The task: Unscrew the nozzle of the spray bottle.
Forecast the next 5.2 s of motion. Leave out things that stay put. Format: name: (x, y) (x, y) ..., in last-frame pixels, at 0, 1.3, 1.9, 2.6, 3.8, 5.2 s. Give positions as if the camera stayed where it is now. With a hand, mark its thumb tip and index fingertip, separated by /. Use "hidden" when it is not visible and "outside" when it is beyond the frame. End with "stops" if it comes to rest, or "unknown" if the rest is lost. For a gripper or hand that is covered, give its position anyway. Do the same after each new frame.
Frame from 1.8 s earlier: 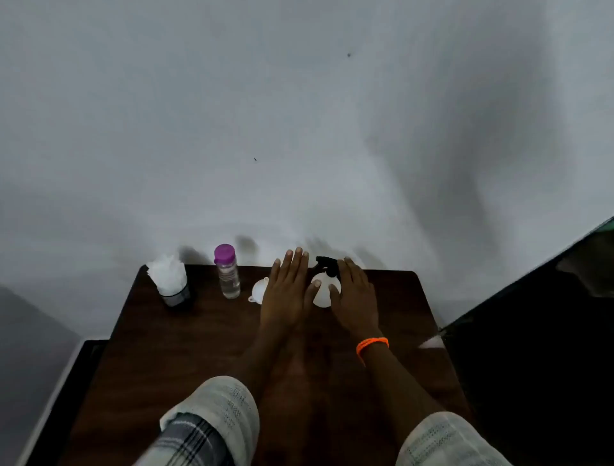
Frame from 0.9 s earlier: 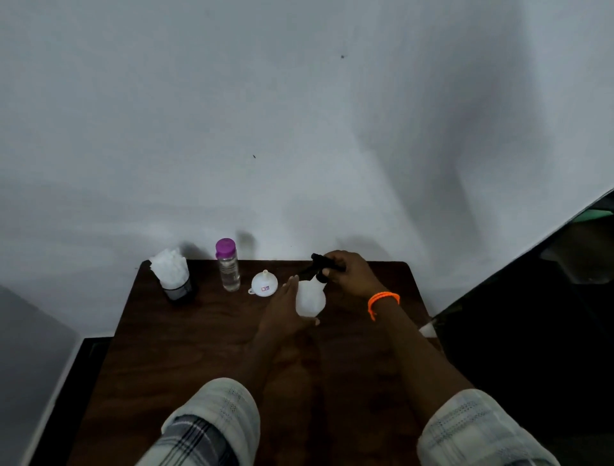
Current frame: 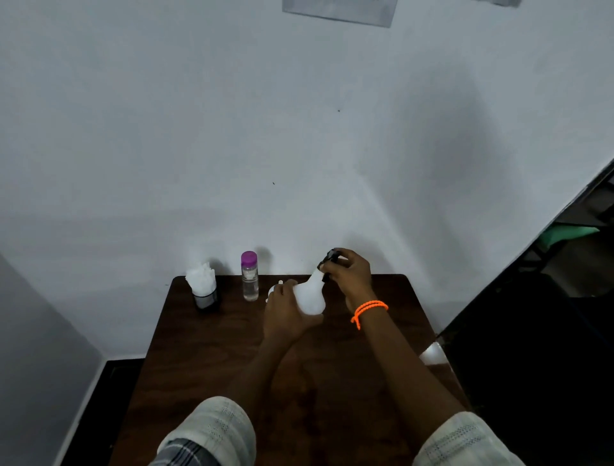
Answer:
white spray bottle: (310, 297) (320, 314) (316, 308) (315, 310) (317, 314) (298, 330)
black spray nozzle with tube: (331, 258) (333, 263) (317, 257) (311, 259) (310, 261) (379, 268)
left hand: (325, 319)/(296, 287) (337, 333)/(314, 312) (329, 327)/(305, 299) (325, 330)/(306, 298) (326, 336)/(310, 302) (304, 355)/(290, 313)
right hand: (321, 270)/(328, 254) (318, 270)/(337, 278) (310, 273)/(314, 272) (310, 280)/(319, 256) (318, 285)/(316, 260) (371, 262)/(374, 269)

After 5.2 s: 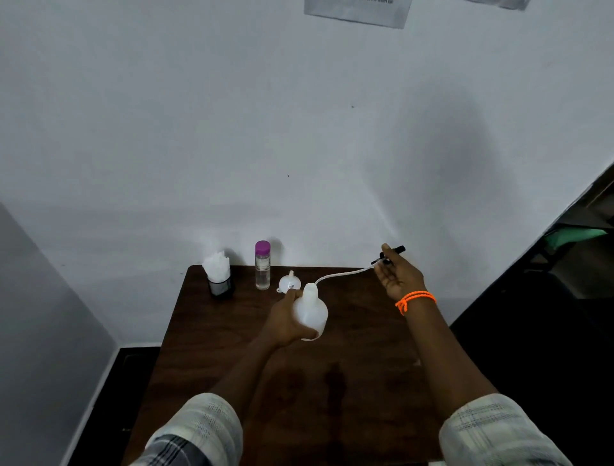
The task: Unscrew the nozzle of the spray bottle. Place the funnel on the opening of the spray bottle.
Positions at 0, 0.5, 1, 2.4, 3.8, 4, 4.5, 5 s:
white spray bottle: (311, 312) (310, 318) (301, 325) (304, 351) stops
black spray nozzle with tube: (390, 255) (391, 263) (384, 266) (330, 337) stops
white funnel: (290, 283) (290, 283) (290, 283) (290, 283) (293, 280) (297, 278) (303, 281) (309, 303)
left hand: (317, 335)/(303, 296) (316, 342)/(307, 304) (309, 345)/(296, 313) (310, 369)/(293, 335) (297, 296)/(287, 283) (292, 294)/(289, 283) (286, 294)/(288, 285) (290, 303)/(291, 293)
right hand: (382, 248)/(384, 255) (383, 258)/(386, 263) (383, 274)/(383, 273) (326, 352)/(330, 345) (298, 293)/(297, 281) (302, 289)/(305, 277) (319, 290)/(319, 283) (321, 294)/(322, 295)

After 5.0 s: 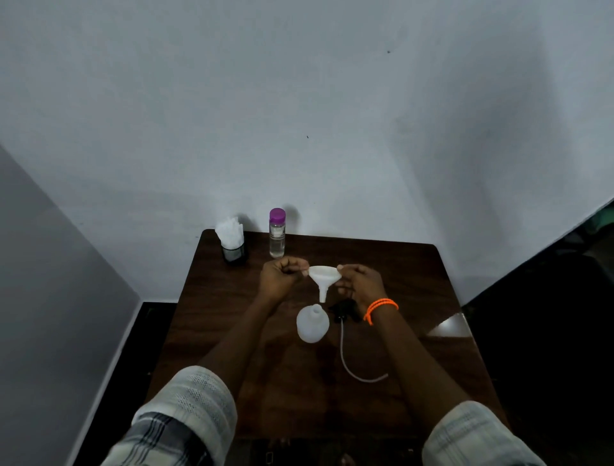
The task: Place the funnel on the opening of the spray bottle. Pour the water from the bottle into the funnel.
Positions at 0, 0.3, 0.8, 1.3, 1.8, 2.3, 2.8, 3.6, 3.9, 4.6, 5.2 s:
white funnel: (323, 279) (321, 287) (320, 297) stops
clear water bottle: (277, 238) (277, 238) (277, 238) (277, 238) (277, 238) (277, 237) (282, 241) (334, 221) (340, 236) stops
purple bottle cap: (277, 216) (277, 216) (277, 216) (277, 216) (277, 216) (277, 215) (281, 215) (334, 171) (339, 183) (343, 191) (344, 192)
left hand: (303, 277)/(305, 267) (302, 288)/(301, 276) (302, 299)/(300, 287) (298, 299)/(295, 289) (278, 259)/(274, 255) (283, 232)/(272, 220) (291, 231)/(282, 224) (321, 173)/(325, 164) (339, 188)/(341, 174) (338, 187)/(321, 169) (352, 194)/(337, 163)
right hand: (337, 270)/(338, 271) (335, 286)/(337, 281) (332, 299)/(335, 293) (333, 292)/(337, 289) (308, 260)/(313, 256) (279, 245)/(280, 229) (283, 244)/(283, 229) (327, 221)/(326, 205) (335, 237)/(332, 222) (331, 241)/(336, 221) (332, 243)/(338, 224)

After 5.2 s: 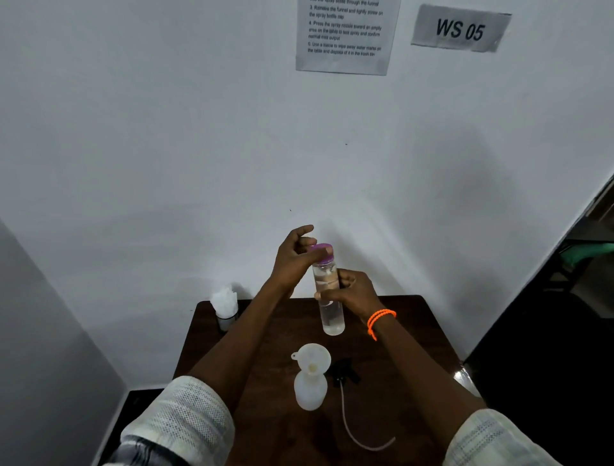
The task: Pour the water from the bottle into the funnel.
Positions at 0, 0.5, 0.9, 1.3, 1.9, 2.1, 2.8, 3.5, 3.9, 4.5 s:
clear water bottle: (328, 295) (329, 295) (329, 294) (327, 292) (325, 294) (326, 294) (348, 318) (351, 354) stops
purple bottle cap: (322, 253) (324, 253) (324, 251) (319, 250) (319, 251) (319, 251) (270, 299) (275, 352) stops
left hand: (329, 254)/(314, 230) (323, 258)/(321, 234) (333, 255)/(322, 231) (337, 254)/(320, 232) (332, 259)/(324, 239) (331, 262)/(325, 242) (285, 297)/(283, 314) (297, 349)/(291, 359) (296, 355)/(295, 357) (297, 355)/(293, 361)
right hand: (318, 298)/(321, 281) (318, 299)/(321, 282) (318, 298)/(322, 283) (316, 297)/(320, 283) (315, 300)/(319, 285) (317, 299)/(320, 284) (339, 331)/(345, 318) (348, 370)/(342, 347) (345, 361)/(344, 343) (345, 361)/(342, 336)

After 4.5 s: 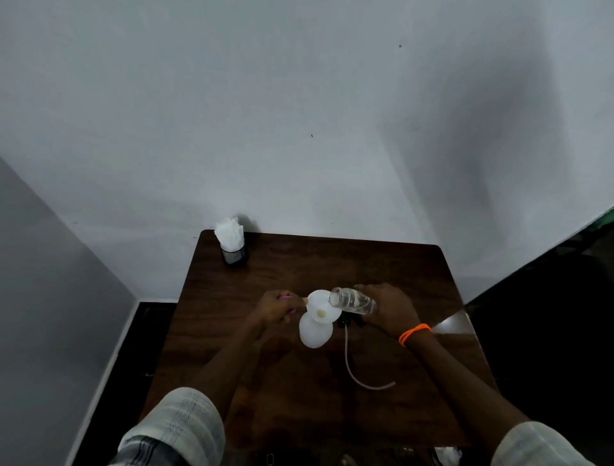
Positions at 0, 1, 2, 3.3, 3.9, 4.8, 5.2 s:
clear water bottle: (366, 305) (369, 301) (371, 293) (374, 289) (375, 286) stops
purple bottle cap: (284, 297) (282, 299) (278, 296) (278, 297) (277, 298) (275, 301) (274, 304)
left hand: (307, 302)/(302, 307) (299, 304)/(298, 307) (297, 300)/(296, 304) (297, 304)/(295, 307) (296, 305)/(293, 308) (295, 304)/(292, 309) (295, 308)/(290, 313)
right hand: (357, 312)/(356, 287) (362, 311)/(361, 285) (373, 308)/(364, 279) (381, 314)/(370, 285) (384, 310)/(371, 283) stops

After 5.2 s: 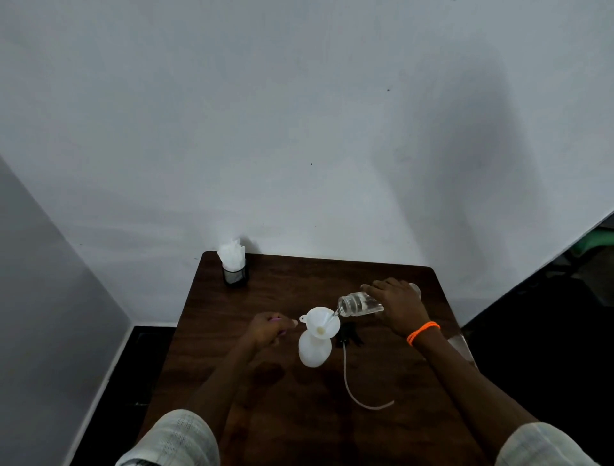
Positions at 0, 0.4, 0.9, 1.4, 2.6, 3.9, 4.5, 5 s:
clear water bottle: (375, 301) (376, 300) (375, 299) (376, 299) (376, 299) (373, 296) (369, 298) (358, 291)
purple bottle cap: (275, 320) (275, 321) (275, 322) (274, 323) hidden (272, 334) (294, 301) (314, 270)
left hand: (296, 324)/(291, 330) (296, 326)/(291, 331) (295, 326)/(291, 331) (295, 327)/(290, 332) (291, 332)/(283, 339) (270, 316)/(280, 336) (291, 321)/(273, 319) (323, 278)/(313, 267)
right hand: (385, 323)/(369, 296) (384, 322)/(369, 295) (385, 326)/(370, 295) (386, 325)/(370, 295) (384, 321)/(369, 294) (380, 315)/(366, 291) (377, 317)/(362, 294) (350, 304)/(352, 276)

